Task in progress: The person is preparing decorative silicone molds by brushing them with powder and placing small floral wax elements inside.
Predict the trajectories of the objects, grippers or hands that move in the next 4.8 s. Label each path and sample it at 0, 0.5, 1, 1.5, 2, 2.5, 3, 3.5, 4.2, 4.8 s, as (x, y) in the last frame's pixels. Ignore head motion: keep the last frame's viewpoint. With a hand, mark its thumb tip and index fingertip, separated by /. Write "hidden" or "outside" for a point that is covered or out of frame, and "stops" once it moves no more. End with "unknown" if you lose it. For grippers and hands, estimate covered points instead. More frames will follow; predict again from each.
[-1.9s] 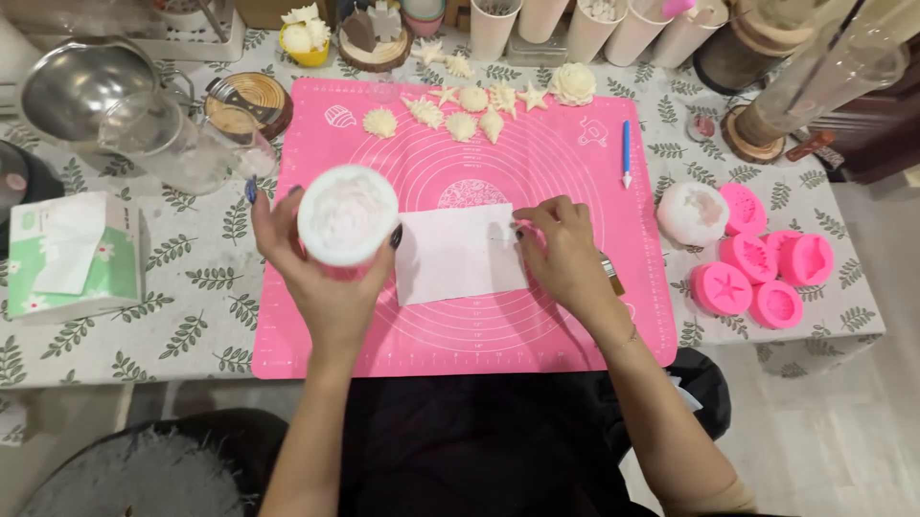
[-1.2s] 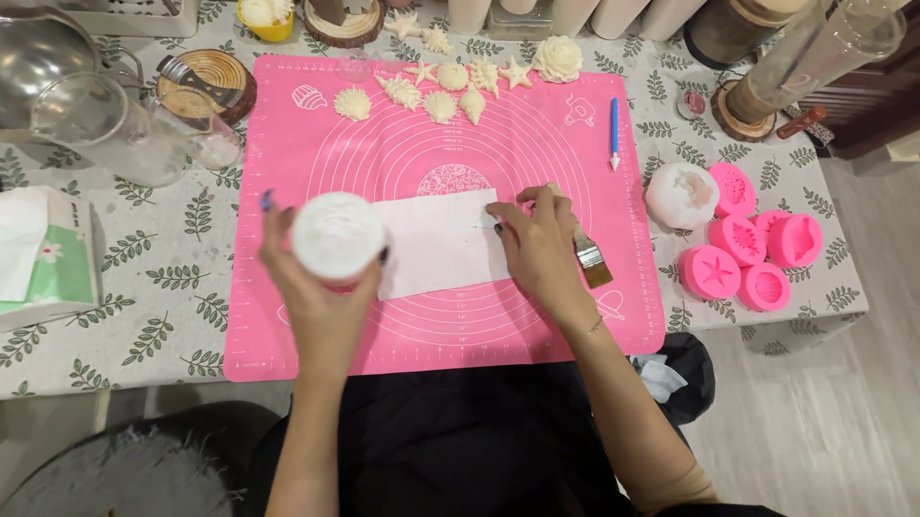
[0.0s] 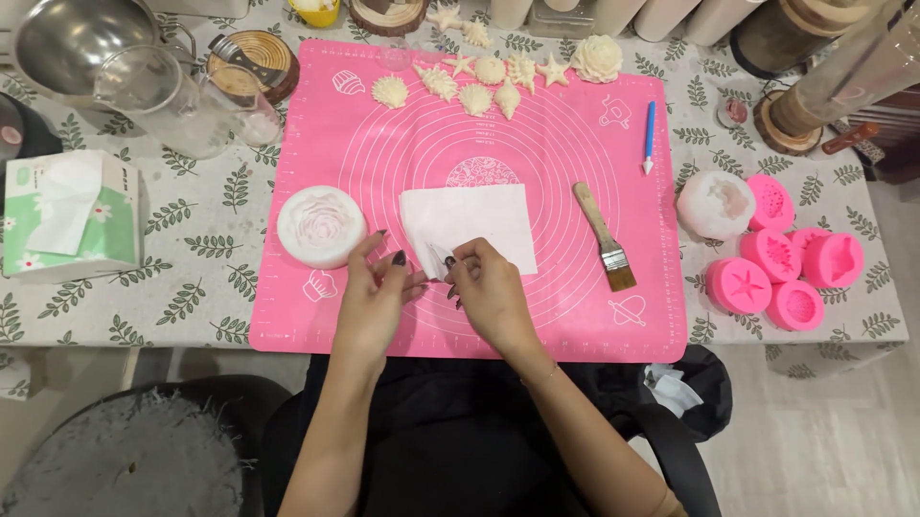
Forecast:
white silicone rose mold: (321, 225) (321, 225) (321, 225) (321, 225) (324, 222) (399, 220) (426, 225) (436, 232) (446, 236) (457, 226)
white tissue sheet: (469, 228) (475, 225) (478, 226) (499, 201) stops
small white pointed tool: (438, 258) (447, 262) (464, 277) (536, 239) (538, 230) stops
left hand: (398, 261)/(383, 237) (428, 260)/(434, 255) (426, 253)/(433, 254) (317, 270)/(289, 269) (290, 223)/(279, 217) (365, 207)/(357, 178) (405, 182)/(413, 197) (389, 191)/(418, 197) (399, 194)/(445, 194) (414, 185)/(443, 190)
right hand: (457, 263)/(453, 260) (453, 265)/(451, 264) (471, 282)/(473, 280) (546, 251)/(552, 252) (540, 238)/(551, 219) (418, 212)/(426, 176) (467, 198)/(445, 213) (477, 201)/(445, 201) (489, 210)/(459, 200) (500, 208)/(475, 212)

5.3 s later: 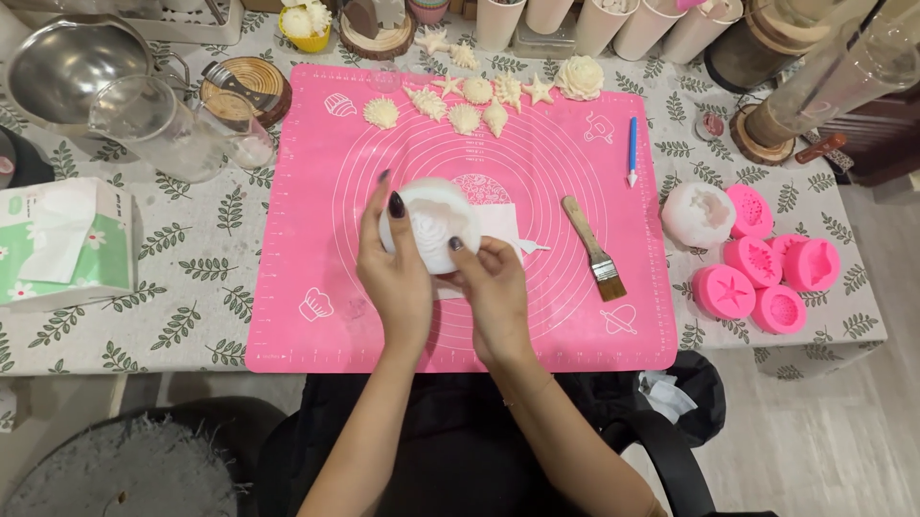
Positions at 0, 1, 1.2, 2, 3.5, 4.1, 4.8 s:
white silicone rose mold: (431, 225) (448, 222) (446, 226) (443, 243) (459, 240) (438, 247) (438, 261)
left hand: (397, 204)/(387, 180) (399, 224)/(429, 220) (399, 225)/(421, 210) (400, 215)/(430, 208) (468, 228)/(447, 192) (370, 218)/(427, 200) (377, 233)/(429, 203)
right hand: (459, 246)/(471, 233) (494, 227)/(469, 216) (489, 229)/(464, 218) (473, 230)/(446, 214) (490, 227)/(466, 211) (482, 214)/(448, 207) (473, 220)/(443, 221)

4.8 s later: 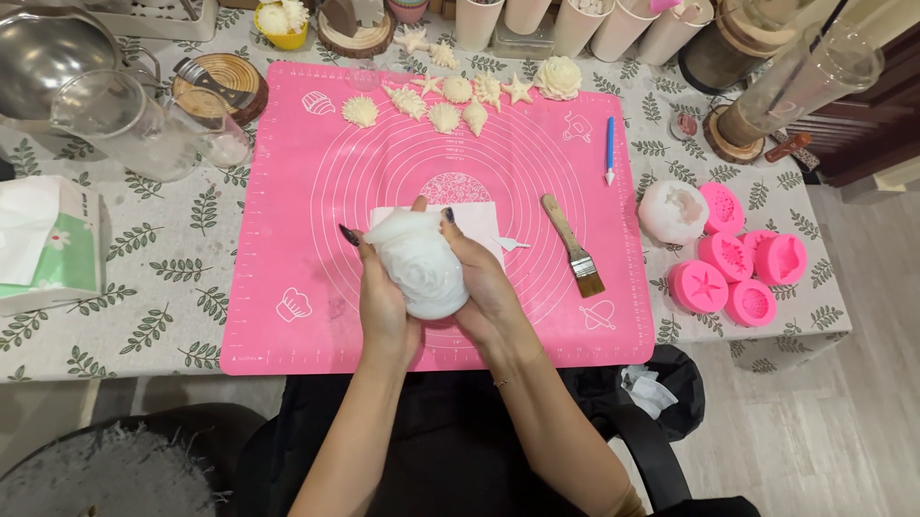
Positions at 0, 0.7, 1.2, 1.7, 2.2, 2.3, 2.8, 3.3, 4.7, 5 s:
white silicone rose mold: (418, 261) (398, 235) (385, 232) (408, 245) (398, 231) (404, 226) (389, 234) (383, 236) (370, 244) (384, 260)
wooden-handled flat brush: (572, 247) (572, 247) (571, 244) (498, 255) (493, 244) (489, 244) (479, 252) (470, 255) (587, 247) (572, 252)
left hand: (356, 234)/(409, 204) (351, 230)/(379, 224) (329, 231)/(393, 208) (352, 220)/(415, 202) (362, 213)/(389, 185) (367, 209)/(401, 191) (362, 223)/(385, 225) (348, 220)/(392, 217) (299, 227)/(383, 206) (323, 233)/(386, 212)
right hand: (453, 220)/(424, 222) (493, 227)/(511, 210) (572, 264)/(579, 254) (481, 255)/(471, 238) (474, 253)/(453, 248) (473, 246)/(453, 242) (473, 253)/(455, 240) (468, 256)/(450, 247) (589, 234)/(605, 226) (550, 230)/(581, 214)

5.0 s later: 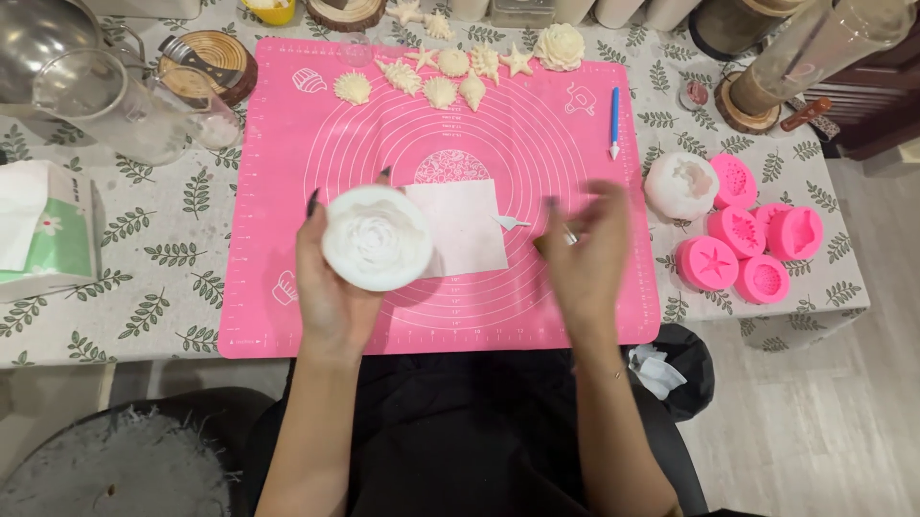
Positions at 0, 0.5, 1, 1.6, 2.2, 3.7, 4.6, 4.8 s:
white silicone rose mold: (375, 237) (430, 229) (414, 253) (433, 265) (417, 275) (431, 203) (385, 192) (367, 194)
left hand: (310, 210)/(377, 188) (407, 217)/(395, 201) (344, 206)/(393, 222) (367, 218)/(423, 217) (348, 228)/(408, 217) (404, 206)/(382, 169) (344, 185)/(331, 162) (311, 190)/(334, 182)
right hand: (549, 203)/(582, 186) (440, 205)/(449, 171) (433, 225)/(437, 214) (470, 218)/(433, 217) (454, 229)/(412, 231) (444, 229)/(465, 197) (406, 228)/(420, 190) (398, 231)/(403, 194)

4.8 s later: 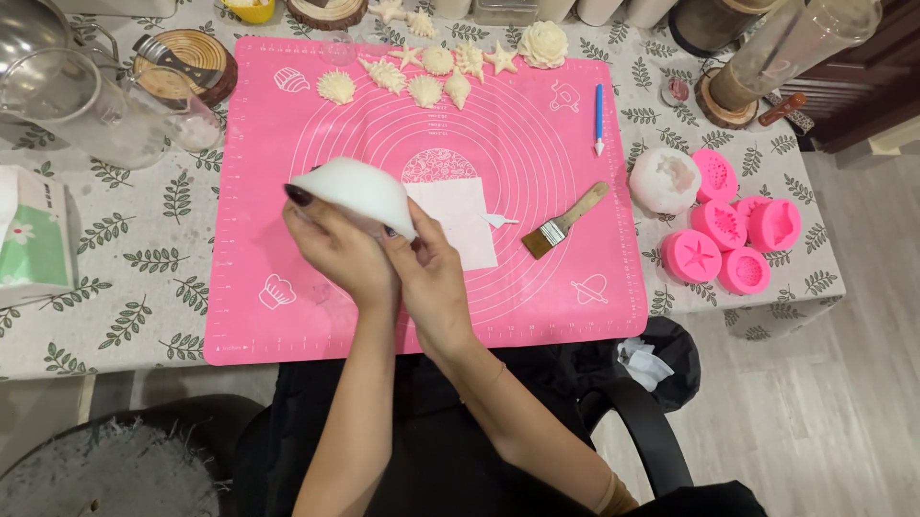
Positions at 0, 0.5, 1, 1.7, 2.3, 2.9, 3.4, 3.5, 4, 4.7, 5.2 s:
white silicone rose mold: (356, 198) (381, 211) (407, 229) (454, 257) (422, 231) (416, 240) (429, 269) (431, 272) (409, 274) (387, 273) (371, 247)
left hand: (299, 195)/(322, 186) (308, 183)/(346, 170) (355, 187)/(389, 181) (503, 298)/(460, 232) (412, 214)/(396, 186) (347, 204)/(393, 185) (371, 219)/(414, 185) (373, 227)/(423, 191) (339, 238)/(403, 228) (317, 240)/(377, 241) (350, 228)/(362, 253)
right hand: (390, 234)/(393, 197) (430, 211)/(401, 200) (445, 211)/(420, 199) (455, 225)/(434, 224) (455, 198)/(430, 197) (444, 204)/(415, 198) (435, 239)/(412, 239) (433, 241)/(413, 245) (420, 246)/(395, 249) (475, 243)/(452, 255) (547, 219)/(559, 235)

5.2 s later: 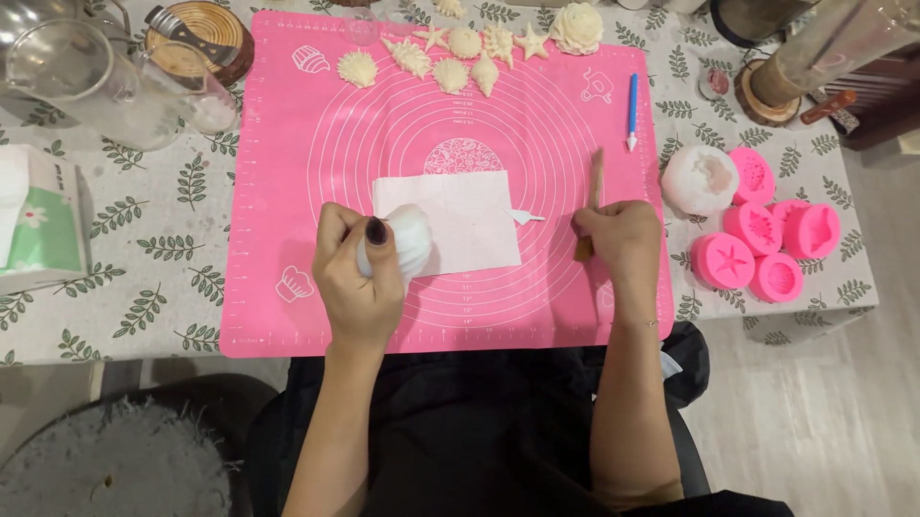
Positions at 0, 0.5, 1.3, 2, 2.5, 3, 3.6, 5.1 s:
white silicone rose mold: (401, 241) (402, 232) (409, 228) (404, 229) (389, 236) (377, 236) (387, 237) (395, 232)
wooden-handled flat brush: (591, 205) (510, 241) (504, 240) (461, 275) (466, 274) (463, 273) (501, 260) (494, 266)
left hand: (382, 222)/(390, 246) (381, 209)/(395, 240) (380, 201)/(389, 230) (372, 197)/(390, 219) (355, 193)/(371, 223) (318, 194)/(371, 212) (324, 200)/(378, 209) (339, 195)/(377, 209)
right hand: (577, 214)/(588, 230) (478, 267)/(483, 249) (463, 259)/(465, 247) (438, 269)/(434, 249) (448, 259)/(441, 244) (446, 257)/(446, 247) (463, 251)/(468, 243) (455, 248)/(449, 234)

